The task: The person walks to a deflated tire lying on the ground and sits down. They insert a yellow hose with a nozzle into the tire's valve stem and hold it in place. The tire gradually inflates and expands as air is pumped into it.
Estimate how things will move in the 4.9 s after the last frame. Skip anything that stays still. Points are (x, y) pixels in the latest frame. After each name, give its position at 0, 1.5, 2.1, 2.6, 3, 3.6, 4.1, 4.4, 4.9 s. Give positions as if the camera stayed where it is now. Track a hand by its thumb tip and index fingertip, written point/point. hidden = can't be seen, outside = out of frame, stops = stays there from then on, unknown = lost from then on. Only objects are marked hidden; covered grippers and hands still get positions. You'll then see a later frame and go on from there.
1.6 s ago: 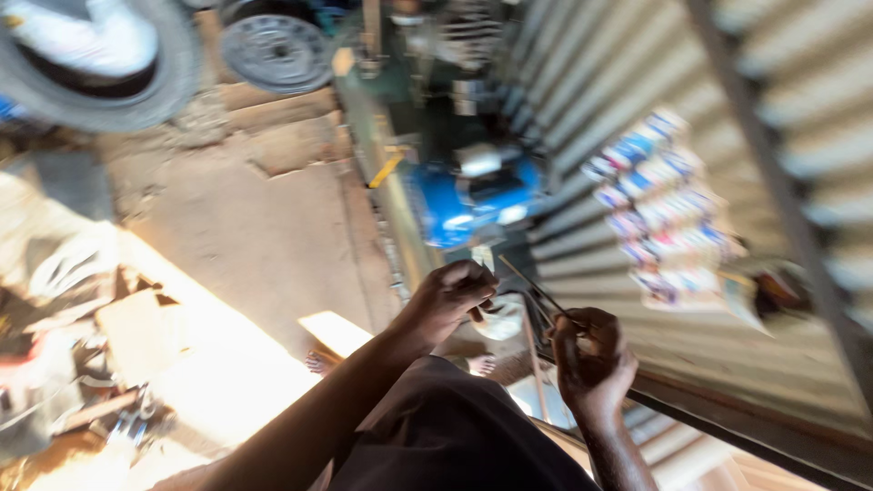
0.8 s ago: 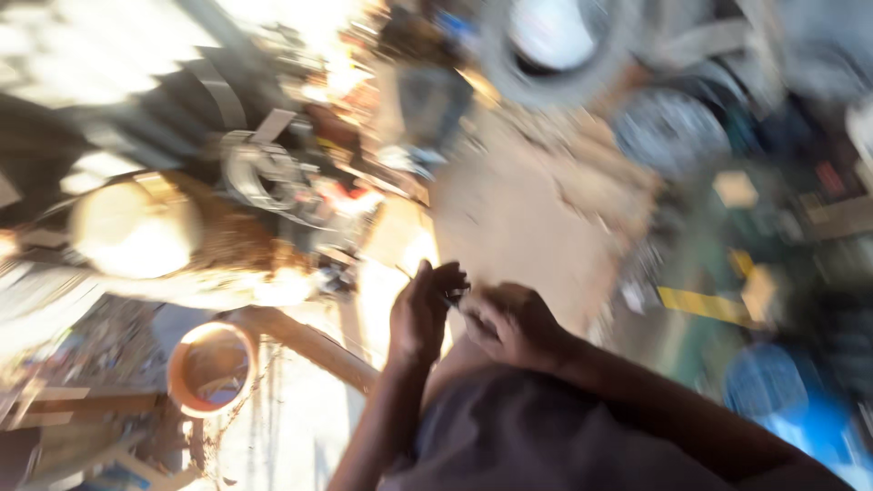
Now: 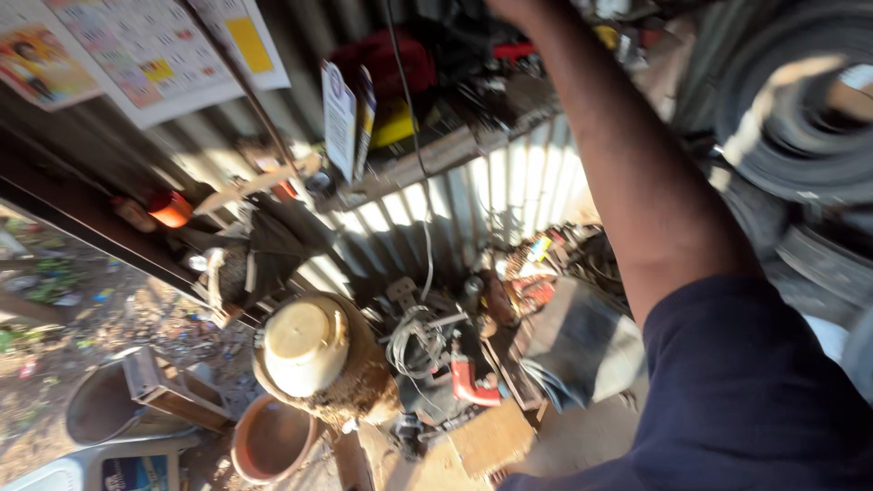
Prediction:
left hand: (335, 436)/(366, 427) outside outside outside outside outside outside unknown
right hand: (472, 22)/(488, 2) outside outside outside outside outside outside outside outside

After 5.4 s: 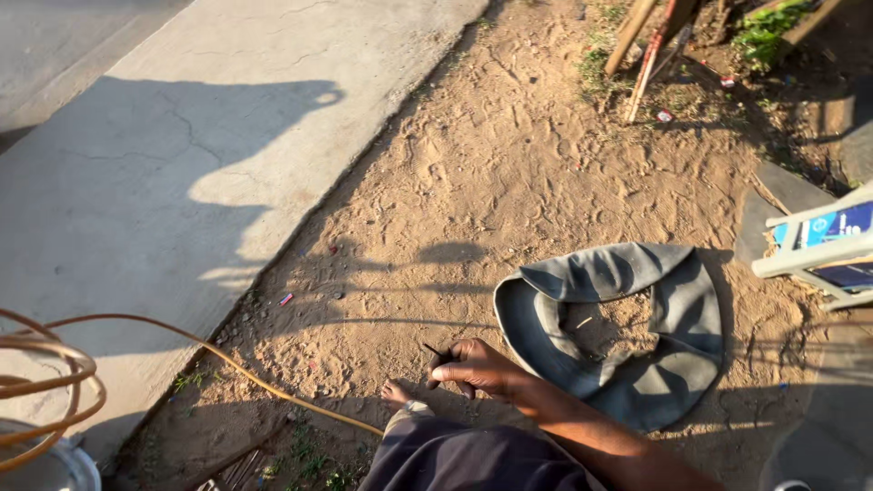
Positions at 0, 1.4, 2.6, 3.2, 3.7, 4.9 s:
yellow air hose with nozzle: (55, 375) (552, 185) (500, 259) stops
thin metal valve tool: (439, 355) (658, 345) (609, 298) (602, 292) (598, 290) (608, 284)
left hand: (89, 286)/(115, 286) (635, 210)/(628, 214) (582, 294)/(584, 291) (589, 291)/(588, 290) (588, 293)/(587, 291) (592, 289)/(592, 285)
right hand: (439, 370)/(436, 369) (651, 345)/(646, 344) (604, 299)/(603, 299) (596, 291)/(597, 291) (594, 289)/(596, 287) (607, 284)/(608, 283)

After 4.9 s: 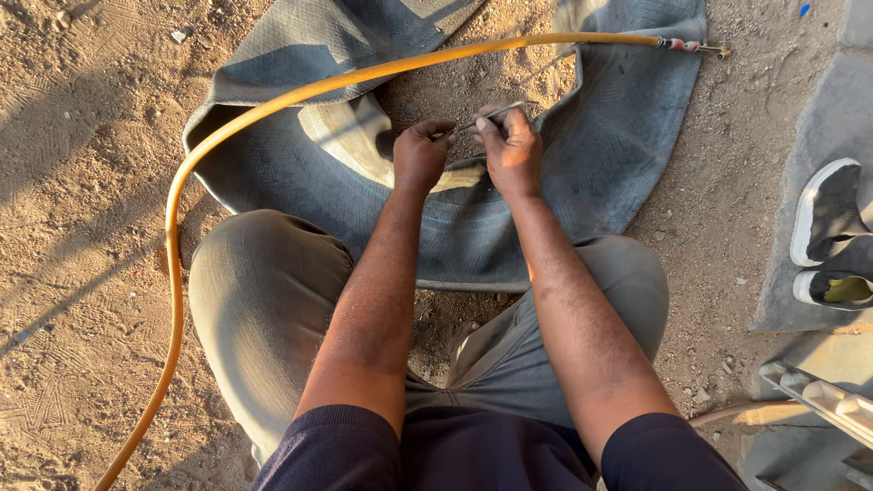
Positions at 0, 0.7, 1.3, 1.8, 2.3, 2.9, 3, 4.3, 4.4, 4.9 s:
thin metal valve tool: (484, 117) (465, 128) (464, 136) (468, 144) (473, 135) (472, 132) (475, 130) hidden hidden (452, 162)
left hand: (455, 136)/(451, 123) (456, 136)/(453, 126) (454, 140)/(453, 131) (448, 143)/(453, 138) (446, 139)/(447, 136) (452, 133)/(454, 128) (452, 133)/(453, 130) (444, 149)/(446, 136) (436, 148)/(440, 138) (438, 158)/(442, 147)
right hand: (481, 120)/(481, 114) (466, 127)/(466, 122) (457, 129)/(462, 125) (455, 135)/(459, 125) (453, 131)/(456, 120) (455, 131)/(454, 117) (456, 129)/(455, 117) (456, 102)/(461, 132) (465, 105)/(459, 128) (453, 156)/(470, 171)

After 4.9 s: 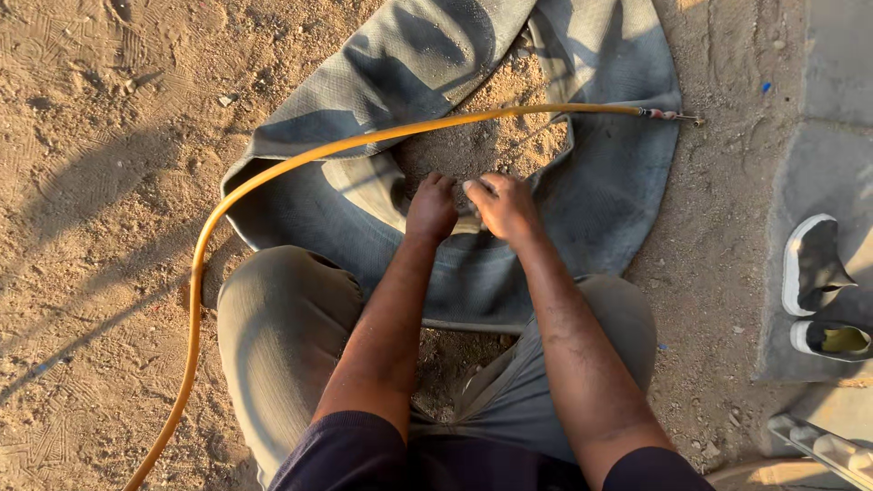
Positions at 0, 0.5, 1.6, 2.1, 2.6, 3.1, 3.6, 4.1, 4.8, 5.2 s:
left hand: (450, 191)/(454, 182) (450, 196)/(454, 183) (460, 195)/(461, 186) (458, 188)/(456, 180) (459, 193)/(456, 175) (450, 195)/(450, 180) (457, 189)/(450, 160) (447, 198)/(446, 170) (443, 191)/(432, 168) (448, 201)/(441, 173)
right hand: (465, 185)/(480, 199) (457, 181)/(470, 188) (463, 189)/(480, 172) (466, 174)/(485, 183) (462, 166)/(463, 181) (451, 178)/(455, 163) (473, 162)/(460, 172) (444, 190)/(455, 177) (429, 188)/(458, 192) (449, 172)/(452, 191)

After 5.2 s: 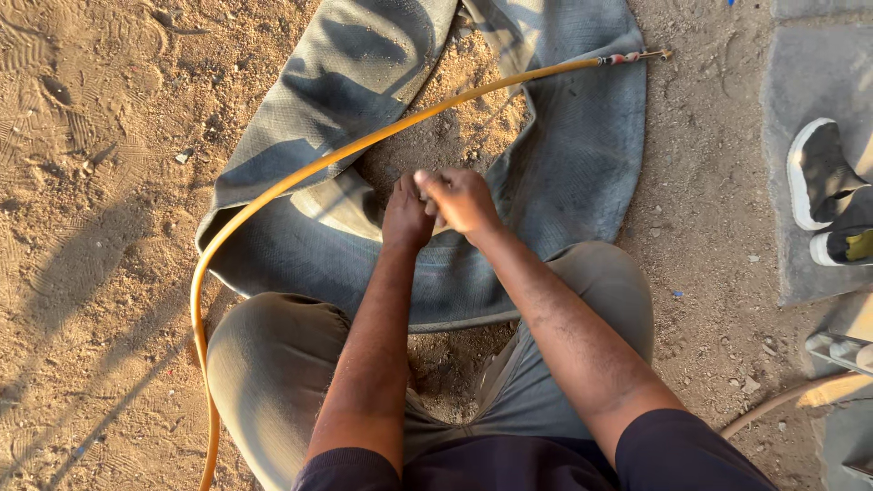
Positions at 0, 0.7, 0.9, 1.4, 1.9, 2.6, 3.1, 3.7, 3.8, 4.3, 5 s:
yellow air hose with nozzle: (300, 175) (300, 175) (300, 175) (300, 175) (300, 175) (223, 237) (280, 411) outside outside (447, 178) (457, 176)
thin metal valve tool: (426, 195) (428, 199) (428, 200) (437, 193) (441, 194) (513, 192) hidden hidden hidden (596, 68) (575, 69)
left hand: (432, 198)/(417, 171) (432, 193)/(424, 174) (441, 197)/(429, 181) (438, 197)/(432, 186) (437, 197)/(433, 182) (359, 162)/(333, 138) (144, 217)/(76, 216) (155, 135)/(125, 136) (238, 144)/(223, 141) (384, 174)/(394, 198) (399, 182)/(396, 205)
right hand: (418, 179)/(428, 194) (420, 195)/(443, 198) (425, 213)/(430, 186) (430, 169)/(450, 191) (441, 167)/(449, 185) (511, 115)/(497, 122) (493, 138)/(531, 125) (361, 172)/(395, 199) (380, 148)/(396, 171) (560, 34)/(549, 90) (546, 31)/(537, 90)

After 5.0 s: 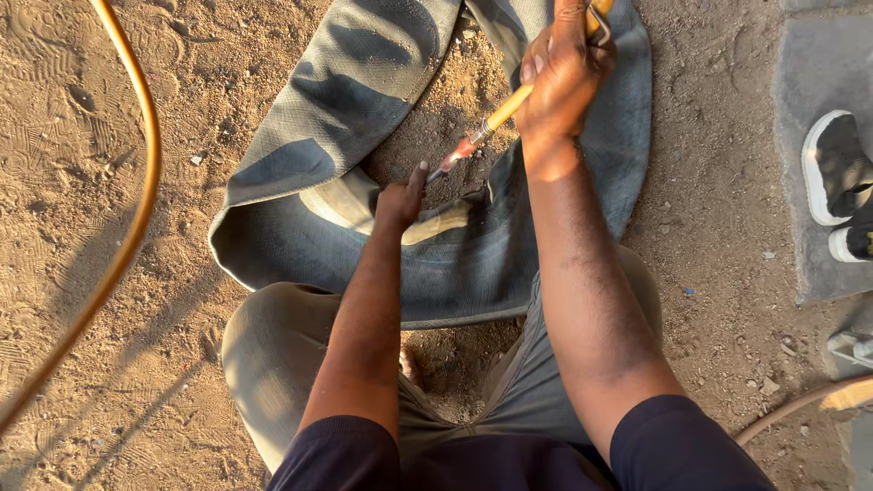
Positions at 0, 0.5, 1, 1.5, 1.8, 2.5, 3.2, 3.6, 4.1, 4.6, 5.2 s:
yellow air hose with nozzle: (511, 105) (531, 109) (617, 17) (596, 29) (588, 34) (578, 29) (575, 17) (572, 13) (570, 19) stops
thin metal valve tool: (600, 27) (624, 37) (576, 95) (564, 114) stops
right hand: outside/(565, 50) outside/(590, 60) (548, 62)/(547, 105) (532, 77)/(530, 118) (522, 86)/(523, 113) (521, 82)/(526, 121) (521, 83)/(527, 120) (521, 86)/(519, 110) (521, 85)/(528, 118) stops

